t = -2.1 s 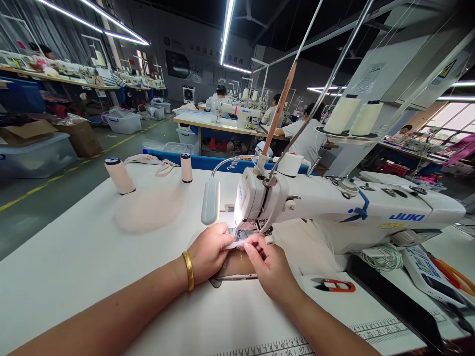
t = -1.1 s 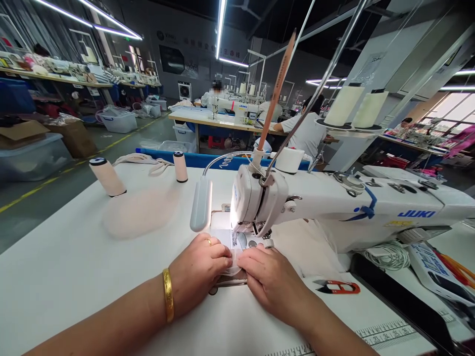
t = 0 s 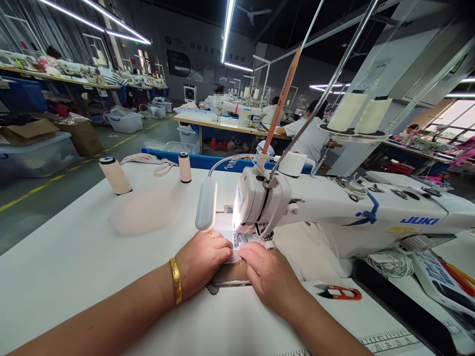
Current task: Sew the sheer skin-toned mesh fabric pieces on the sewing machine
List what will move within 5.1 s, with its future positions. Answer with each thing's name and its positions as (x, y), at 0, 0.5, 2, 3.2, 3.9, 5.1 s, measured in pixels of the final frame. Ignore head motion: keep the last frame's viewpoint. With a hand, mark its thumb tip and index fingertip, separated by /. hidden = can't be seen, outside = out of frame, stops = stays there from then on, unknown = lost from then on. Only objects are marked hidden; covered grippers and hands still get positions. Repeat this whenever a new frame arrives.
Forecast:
sheer skin-toned mesh piece: (235, 253) (234, 248) (238, 254) (236, 240) (227, 224) (112, 226)
left hand: (225, 250)/(233, 260) (227, 252)/(230, 256) (230, 267)/(240, 270) (229, 249)/(236, 254) (234, 206)/(230, 203) (98, 201)/(112, 206)
right hand: (255, 261)/(236, 260) (256, 259)/(237, 255) (256, 270)/(246, 277) (258, 258)/(241, 249) (256, 255)/(238, 242) (130, 206)/(148, 216)

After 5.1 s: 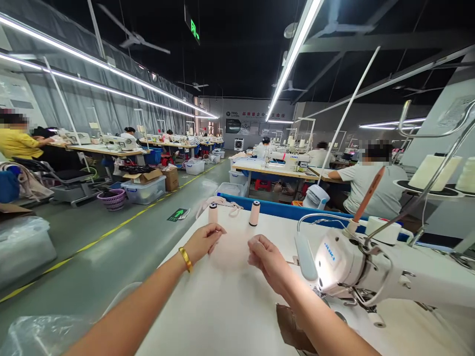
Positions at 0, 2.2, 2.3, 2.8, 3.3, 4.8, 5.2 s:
sheer skin-toned mesh piece: hidden (452, 343) outside outside outside outside outside
left hand: (225, 232)/(226, 236) outside/(359, 350) outside/(356, 329) (385, 353)/(345, 340) (358, 335)/(329, 326) (350, 342)/(329, 343) (359, 338)/outside
right hand: (248, 240)/(253, 249) outside outside outside (350, 327)/(357, 335) (349, 347)/(357, 351) (340, 330)/(346, 335)

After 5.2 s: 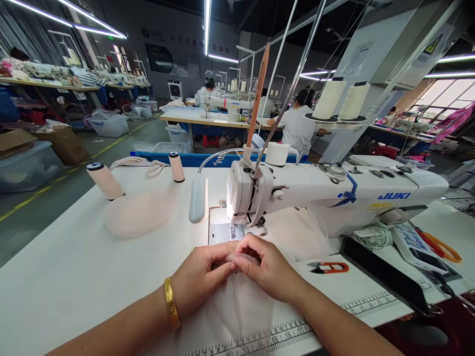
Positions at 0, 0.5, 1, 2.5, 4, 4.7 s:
left hand: (243, 261)/(246, 273) (239, 261)/(227, 266) (241, 260)/(234, 258) (240, 253)/(233, 263) stops

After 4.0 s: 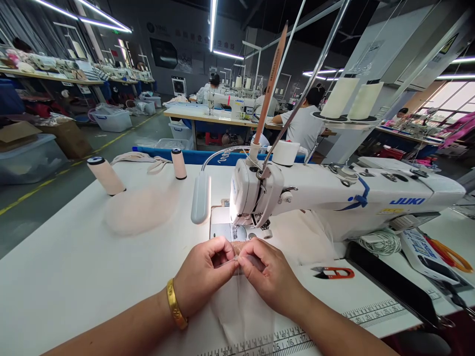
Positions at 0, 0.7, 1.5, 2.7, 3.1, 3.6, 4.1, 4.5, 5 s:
sheer skin-toned mesh piece: (241, 300) (241, 301) (241, 296) (241, 277) (240, 266) (239, 254) (240, 241) (237, 244) (237, 245)
left hand: (241, 261)/(229, 265) (242, 260)/(232, 265) (231, 252)/(233, 264) (230, 250)/(235, 255) (234, 289)/(235, 264) (222, 251)/(229, 258) (227, 248)/(232, 254) (226, 243)/(237, 245) (238, 240)/(235, 246)
right hand: (243, 257)/(247, 267) (242, 258)/(247, 268) (244, 248)/(244, 255) (250, 243)/(239, 243) (251, 252)/(243, 251) (250, 257)/(245, 261) (254, 241)/(248, 246) stops

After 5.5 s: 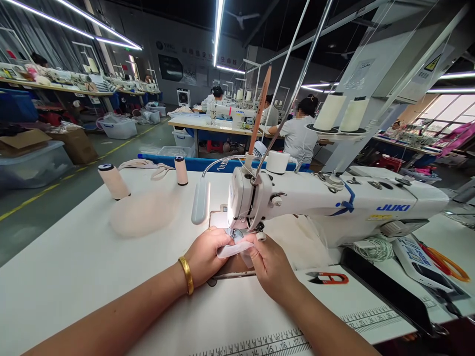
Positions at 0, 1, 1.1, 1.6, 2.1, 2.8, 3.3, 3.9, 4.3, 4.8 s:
sheer skin-toned mesh piece: (235, 249) (236, 263) (235, 263) (235, 257) (234, 249) (235, 257) (235, 250) (234, 248) (234, 244) (233, 242)
left hand: (233, 247)/(235, 254) (223, 265)/(232, 276) (222, 265)/(231, 276) (223, 251)/(231, 261) (220, 251)/(232, 252) (223, 260)/(233, 269) (224, 252)/(232, 261) (222, 249)/(230, 259) (223, 241)/(228, 251) (222, 239)/(227, 247)
right hand: (251, 243)/(242, 250) (241, 273)/(252, 279) (241, 272)/(251, 279) (243, 262)/(247, 268) (245, 254)/(240, 260) (237, 273)/(246, 276) (239, 266)/(238, 267) (240, 258)/(240, 264) (240, 252)/(237, 254) (241, 253)/(234, 250)

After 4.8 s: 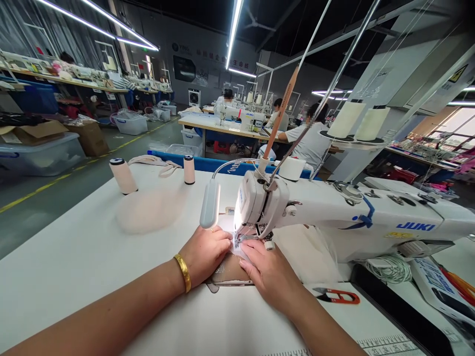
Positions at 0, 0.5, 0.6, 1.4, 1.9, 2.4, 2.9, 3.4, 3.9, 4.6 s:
sheer skin-toned mesh piece: (238, 247) (235, 254) (235, 263) (239, 262) (239, 262) (237, 256) (240, 245) (239, 250) (238, 249) (237, 243)
left hand: (227, 243)/(231, 251) (229, 264)/(223, 264) (231, 273)/(226, 273) (230, 263)/(232, 271) (226, 269)/(239, 282) (223, 263)/(236, 274) (224, 246)/(225, 260) (223, 254)/(226, 269) (224, 259)/(236, 269) (226, 246)/(234, 246)
right hand: (245, 259)/(238, 255) (247, 264)/(235, 257) (247, 266)/(235, 263) (258, 268)/(246, 270) (256, 271)/(238, 269) (254, 271)/(240, 272) (254, 263)/(236, 261) (259, 266)/(242, 268) (256, 268)/(238, 266) (257, 260)/(240, 249)

